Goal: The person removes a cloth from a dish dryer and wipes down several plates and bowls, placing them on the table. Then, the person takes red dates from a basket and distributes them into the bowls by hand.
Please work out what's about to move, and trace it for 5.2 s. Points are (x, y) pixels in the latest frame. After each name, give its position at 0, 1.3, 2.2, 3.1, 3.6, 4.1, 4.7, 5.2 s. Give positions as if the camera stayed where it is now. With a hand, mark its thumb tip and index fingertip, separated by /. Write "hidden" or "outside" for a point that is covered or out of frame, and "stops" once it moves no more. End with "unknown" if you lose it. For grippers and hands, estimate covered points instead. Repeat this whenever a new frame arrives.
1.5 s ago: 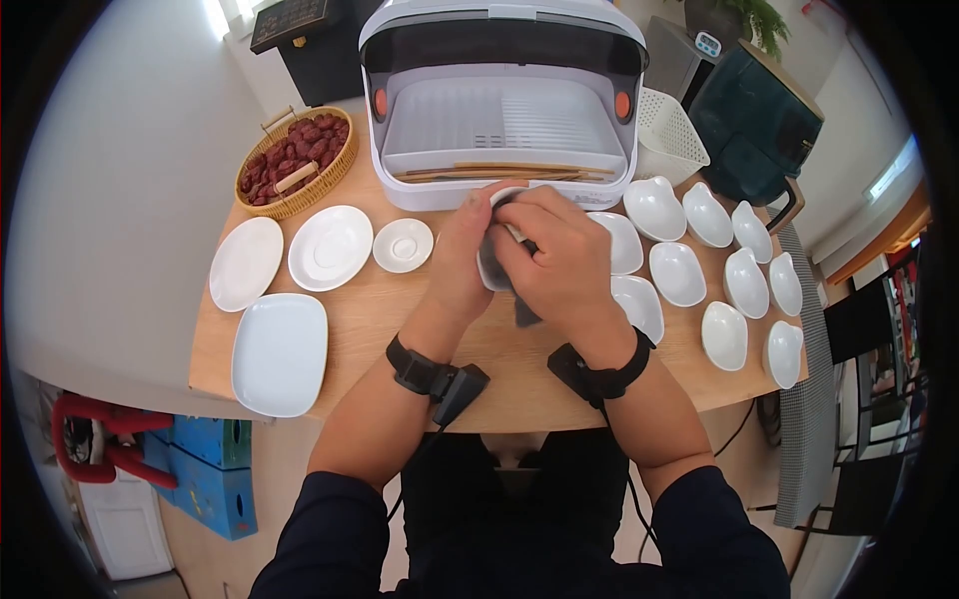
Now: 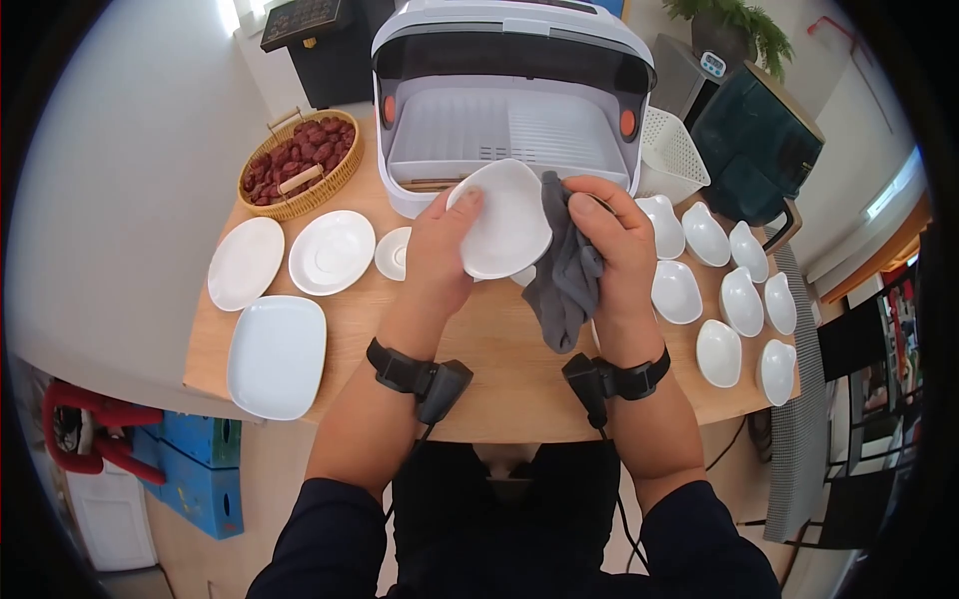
gray cloth: (565, 270) (546, 303) (603, 469) (612, 442) (699, 425) (682, 452) (694, 444) (704, 455)
white squarish bowl: (501, 219) (518, 255) (595, 373) (550, 330) (556, 334) (552, 327) stops
cream squarish bowl: (719, 353) (719, 353) (719, 353) (719, 353) (719, 353) (719, 353) (699, 354) (684, 352)
left hand: (465, 188)/(496, 178) (515, 212)/(511, 222) (558, 310)/(559, 309) (549, 301)/(546, 298) (535, 382)/(531, 346) (542, 378)/(531, 347) (544, 382)/(532, 354) (543, 386)/(526, 350)
right hand: (575, 199)/(560, 184) (548, 199)/(513, 210) (596, 424)/(604, 405) (613, 393)/(618, 362) (637, 375)/(643, 374) (687, 394)/(700, 371) (701, 392)/(705, 388) (719, 404)/(729, 385)

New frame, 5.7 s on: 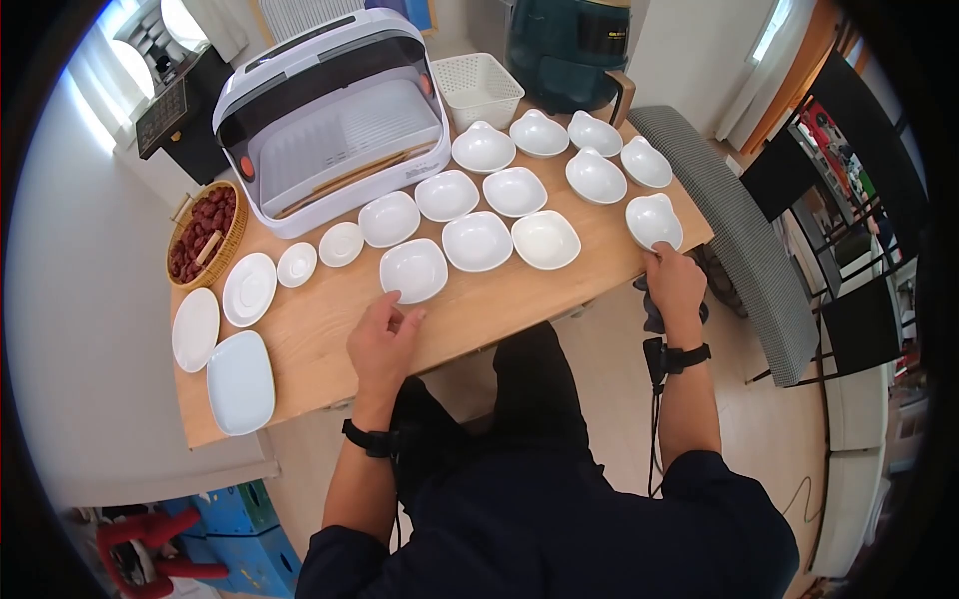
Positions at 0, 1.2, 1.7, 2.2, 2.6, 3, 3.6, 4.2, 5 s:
gray cloth: (653, 307) (666, 284) (391, 338) (373, 365) (342, 337) (359, 108) (363, 143) (375, 140) (376, 124)
white bowl with tab handle: (653, 223) (607, 234) stops
left hand: (417, 314)/(396, 294) (407, 313)/(390, 292) (441, 385)/(409, 323) (359, 378)/(359, 354) (311, 346)/(339, 320) (264, 213)/(289, 206) (274, 226)/(295, 233) (276, 229)/(300, 234) (278, 231)/(304, 238)
right hand: (651, 255)/(658, 251) (657, 247)/(649, 228) (391, 317)/(386, 281) (383, 340)/(371, 320) (354, 341)/(335, 301) (363, 107)/(353, 87) (353, 133)/(353, 130) (362, 128)/(362, 125) (357, 117)/(351, 120)

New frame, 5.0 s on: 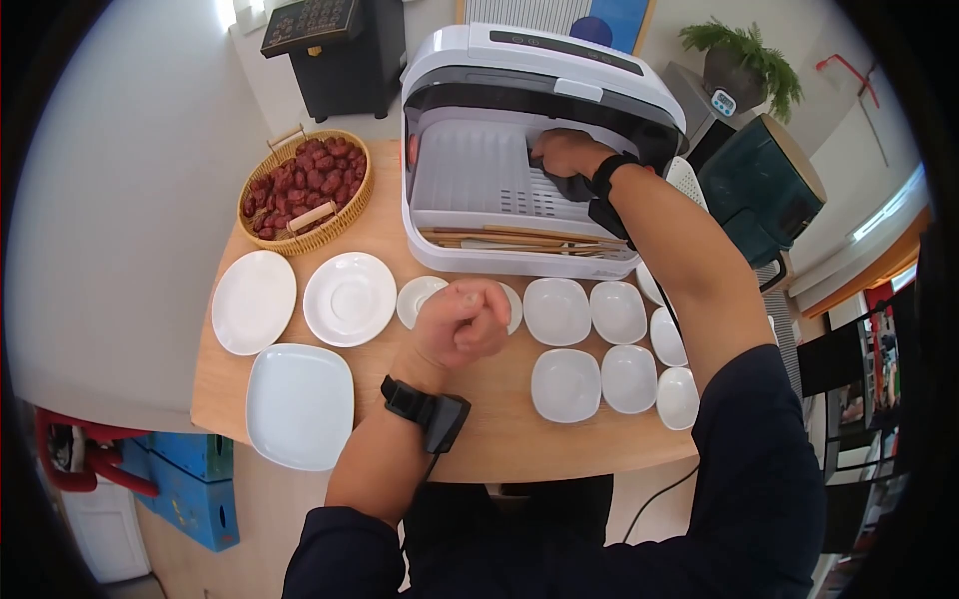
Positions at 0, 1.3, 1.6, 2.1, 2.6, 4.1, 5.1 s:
gray cloth: (566, 180) (561, 158) (517, 165) (490, 124) (465, 133) (597, 192) (566, 202)
left hand: (469, 293)/(501, 322) (477, 293)/(506, 319) (477, 296)/(507, 320) (483, 296)/(511, 319) (490, 300)/(514, 327) (495, 302)/(515, 327) (485, 301)/(506, 327)
right hand: (552, 161)/(538, 157) (547, 138)/(542, 138) (501, 176)/(496, 179) (460, 153)/(458, 149) (445, 167)/(444, 168) (585, 174)/(587, 172) (583, 203)/(567, 193)

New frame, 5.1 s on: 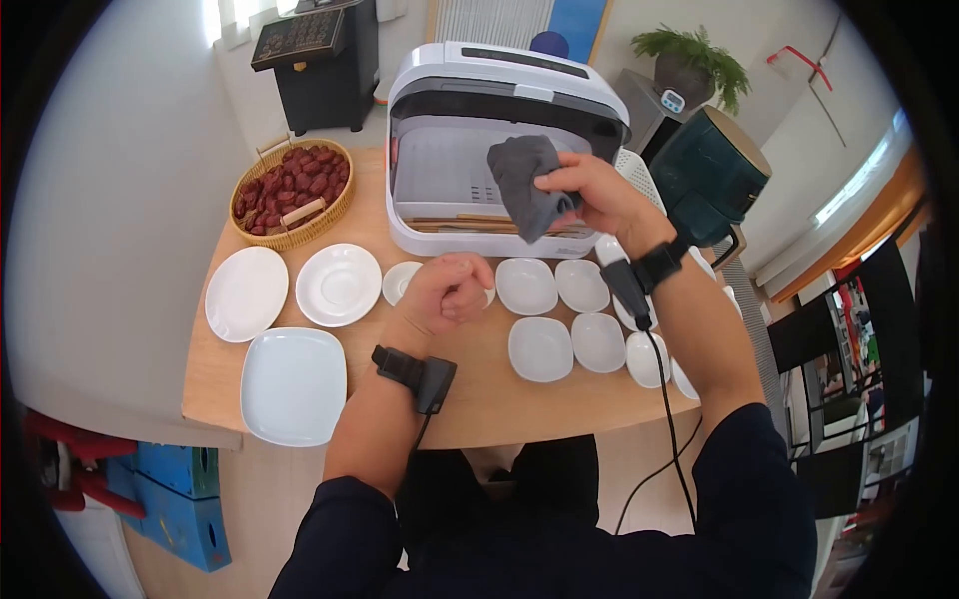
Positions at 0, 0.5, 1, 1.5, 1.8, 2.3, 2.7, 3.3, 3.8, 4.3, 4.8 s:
gray cloth: (526, 183) (581, 366) (496, 435) (494, 423) (511, 449) (522, 456) (482, 396) (462, 454) (434, 430) (446, 388) (447, 392)
left hand: (464, 264)/(483, 285) (515, 326)/(527, 325) (460, 406)/(468, 387) (454, 412)/(424, 371) (490, 432)/(485, 398) (495, 449)/(484, 410) (426, 356)/(423, 332) (441, 476)/(443, 457) (407, 438)/(362, 404) (421, 380)/(422, 348) (436, 365)/(425, 347)
right hand: (540, 181)/(527, 176) (582, 393)/(585, 346) (546, 430)/(539, 416) (538, 429)/(533, 417) (544, 436)/(536, 419) (572, 425)/(567, 404) (541, 348)/(533, 325) (518, 465)/(502, 453) (469, 472)/(453, 450) (450, 423)/(447, 398) (449, 442)/(449, 397)

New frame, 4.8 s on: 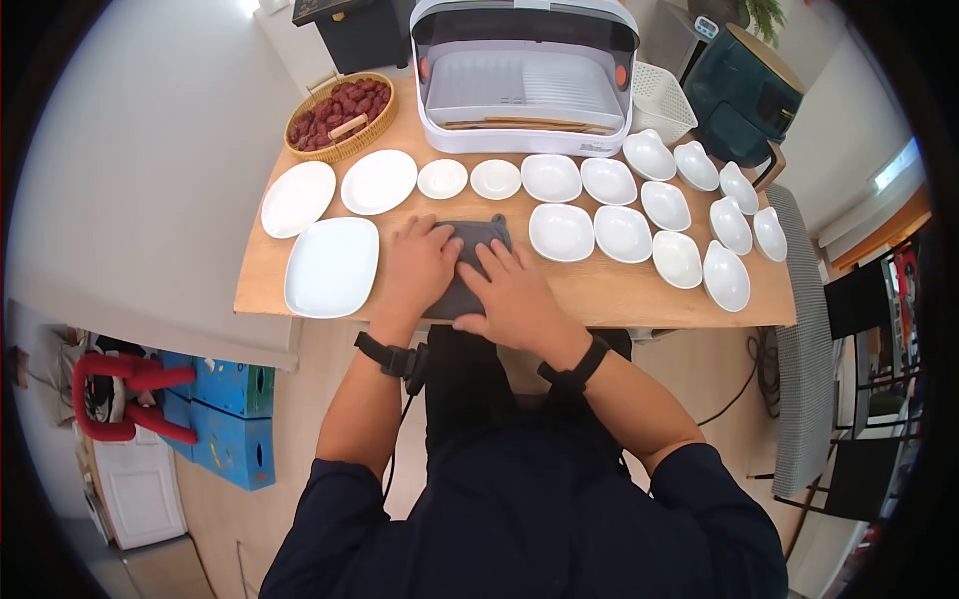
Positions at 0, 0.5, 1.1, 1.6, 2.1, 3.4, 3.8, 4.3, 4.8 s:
gray cloth: (466, 267) (494, 359) (586, 259) (509, 260) (553, 307) (556, 340) stops
small cream saucer: (496, 178) (496, 179) (484, 210) (481, 228) (470, 227) (485, 216) (493, 209) (496, 176) (495, 178)
left hand: (458, 242)/(450, 228) (485, 186)/(486, 205) (465, 212)/(470, 220) (443, 211)/(482, 188) (403, 198)/(470, 178) (479, 202)/(474, 197) (480, 200)/(472, 202) (485, 192)/(476, 180) (486, 193)/(485, 184)
right hand: (465, 314)/(465, 267) (523, 371)/(520, 354) (590, 264)/(585, 235) (497, 247)/(495, 206) (542, 291)/(523, 267) (544, 321)/(532, 302) (552, 316)/(540, 296) (553, 323)/(541, 305) (550, 325)/(539, 306)

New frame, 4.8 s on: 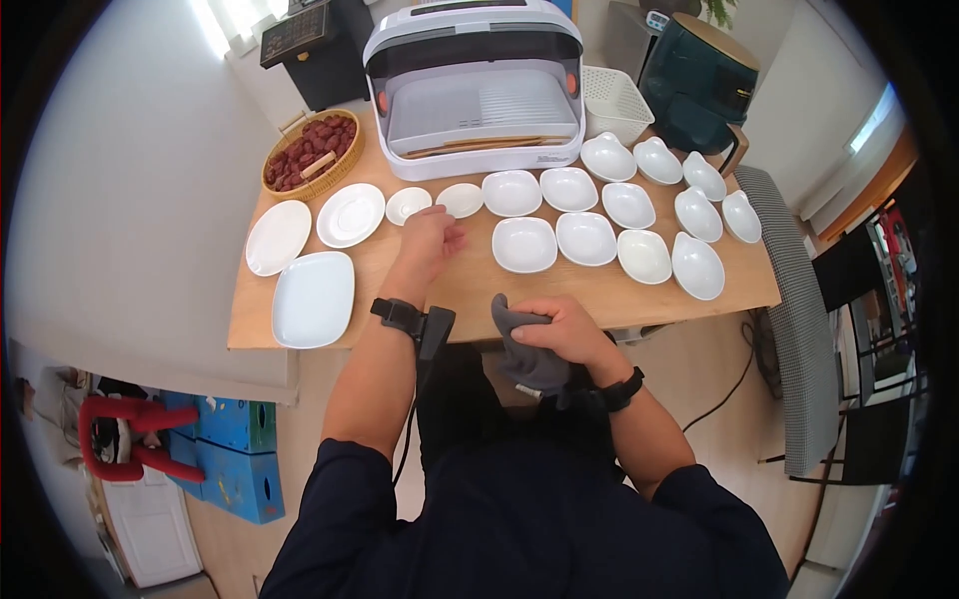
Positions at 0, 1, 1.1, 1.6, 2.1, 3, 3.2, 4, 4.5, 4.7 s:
gray cloth: (526, 349) (481, 311) (422, 260) (449, 269) (435, 279) (439, 272) (439, 272) (468, 279) (447, 306) (493, 382)
left hand: (449, 216)/(448, 207) (408, 232)/(407, 226) (371, 239)/(371, 232) (432, 286)/(441, 265) (463, 281)/(456, 251) (508, 280)/(508, 258) (526, 277)/(528, 259) (464, 249)/(459, 242) (472, 227)/(466, 227) (496, 243)/(482, 252)
right hand: (517, 335)/(506, 318) (472, 306)/(462, 283) (447, 291)/(434, 264) (457, 334)/(450, 304) (474, 326)/(473, 306) (701, 280)/(710, 273) (695, 291)/(707, 281) (517, 328)/(520, 318) (449, 353)/(441, 335) (516, 377)/(504, 361)

